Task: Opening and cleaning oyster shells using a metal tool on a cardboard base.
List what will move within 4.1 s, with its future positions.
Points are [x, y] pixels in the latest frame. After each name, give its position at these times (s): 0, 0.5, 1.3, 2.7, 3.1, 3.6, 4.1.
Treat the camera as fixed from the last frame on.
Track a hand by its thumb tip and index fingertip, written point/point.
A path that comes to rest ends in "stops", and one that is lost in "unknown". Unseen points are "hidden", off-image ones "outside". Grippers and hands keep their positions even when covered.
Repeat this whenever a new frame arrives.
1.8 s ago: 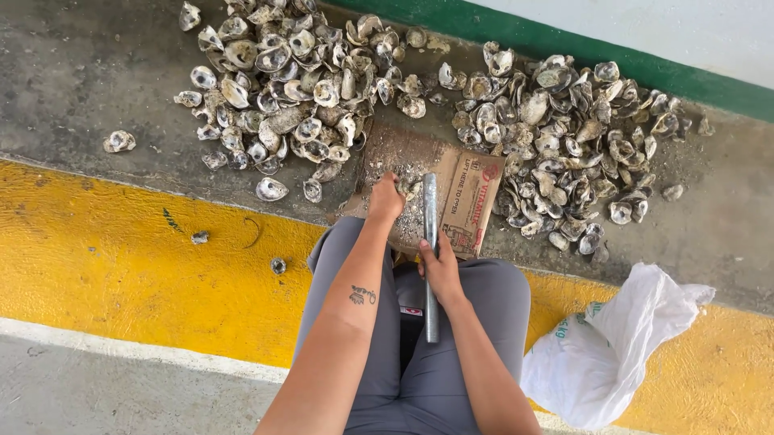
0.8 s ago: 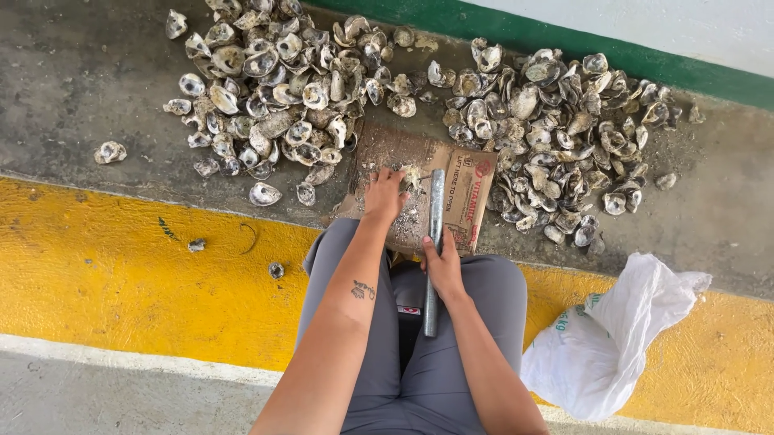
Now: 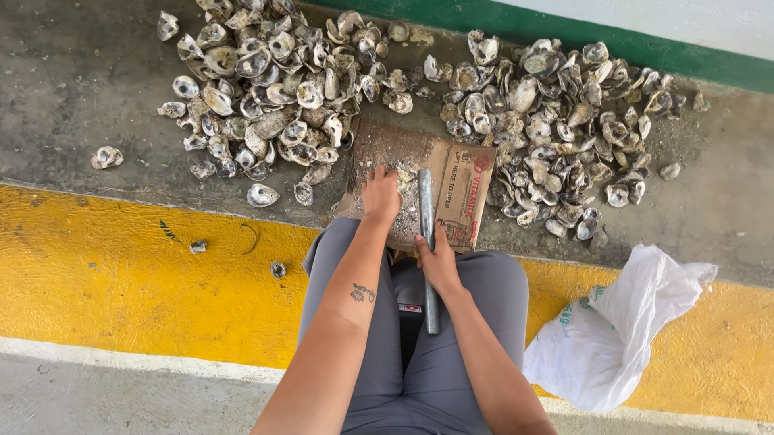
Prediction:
oyster shell: [404, 179] [403, 181] [401, 180] [401, 174] [409, 154] [320, 140] hidden
left hand: [394, 197]/[396, 179] [394, 189]/[395, 174] [395, 191]/[395, 174] [391, 176]/[395, 176] [401, 157]/[404, 160] [310, 145]/[314, 137] [126, 27]/[129, 23]

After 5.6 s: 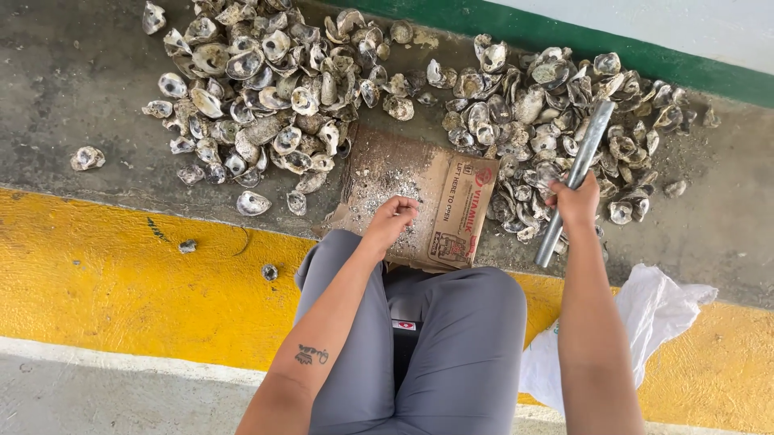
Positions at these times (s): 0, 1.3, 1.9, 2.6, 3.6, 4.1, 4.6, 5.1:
metal pipe: [574, 184] [433, 252] [422, 243] [421, 255] [422, 242] [421, 252] [422, 250] [425, 244]
oyster shell: [550, 184] [379, 200] [380, 182] [390, 183] stops
left hand: [415, 213]/[417, 207] [373, 196]/[374, 186] [376, 189]/[370, 176] [381, 191]/[381, 174] [379, 185]/[385, 171] [377, 187]/[384, 173] stops
right hand: [553, 181]/[570, 178] [419, 261]/[423, 255] [409, 256]/[425, 237] [411, 261]/[418, 249] [408, 255]/[425, 235] stops

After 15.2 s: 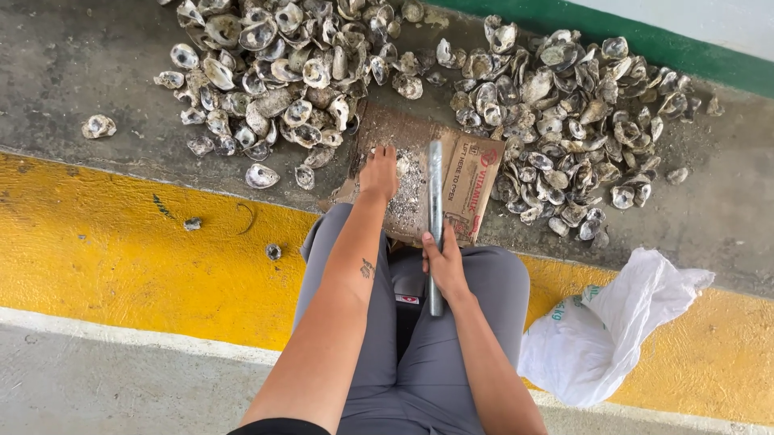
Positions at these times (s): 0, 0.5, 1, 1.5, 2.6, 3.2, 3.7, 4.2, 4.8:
metal pipe: [435, 228] [433, 232] [432, 235] [442, 227] [424, 232] [427, 225] [420, 235] [426, 226] [420, 235]
left hand: [387, 179]/[388, 153] [389, 181]/[388, 155] [388, 180]/[386, 156] [398, 188]/[399, 181] [387, 172]/[383, 171] [386, 176]/[379, 171] stops

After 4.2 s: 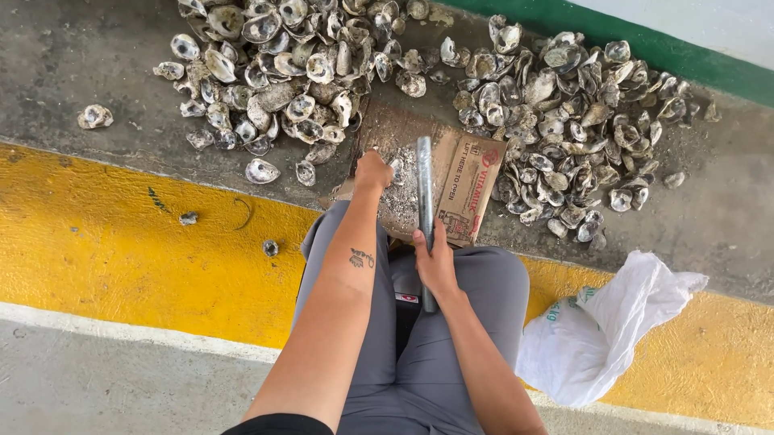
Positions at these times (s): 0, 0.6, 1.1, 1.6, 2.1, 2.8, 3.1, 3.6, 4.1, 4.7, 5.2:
oyster shell: [397, 170] [396, 172] [394, 167] [395, 170] [394, 167] [394, 169] [394, 170] [388, 155] [396, 172] stops

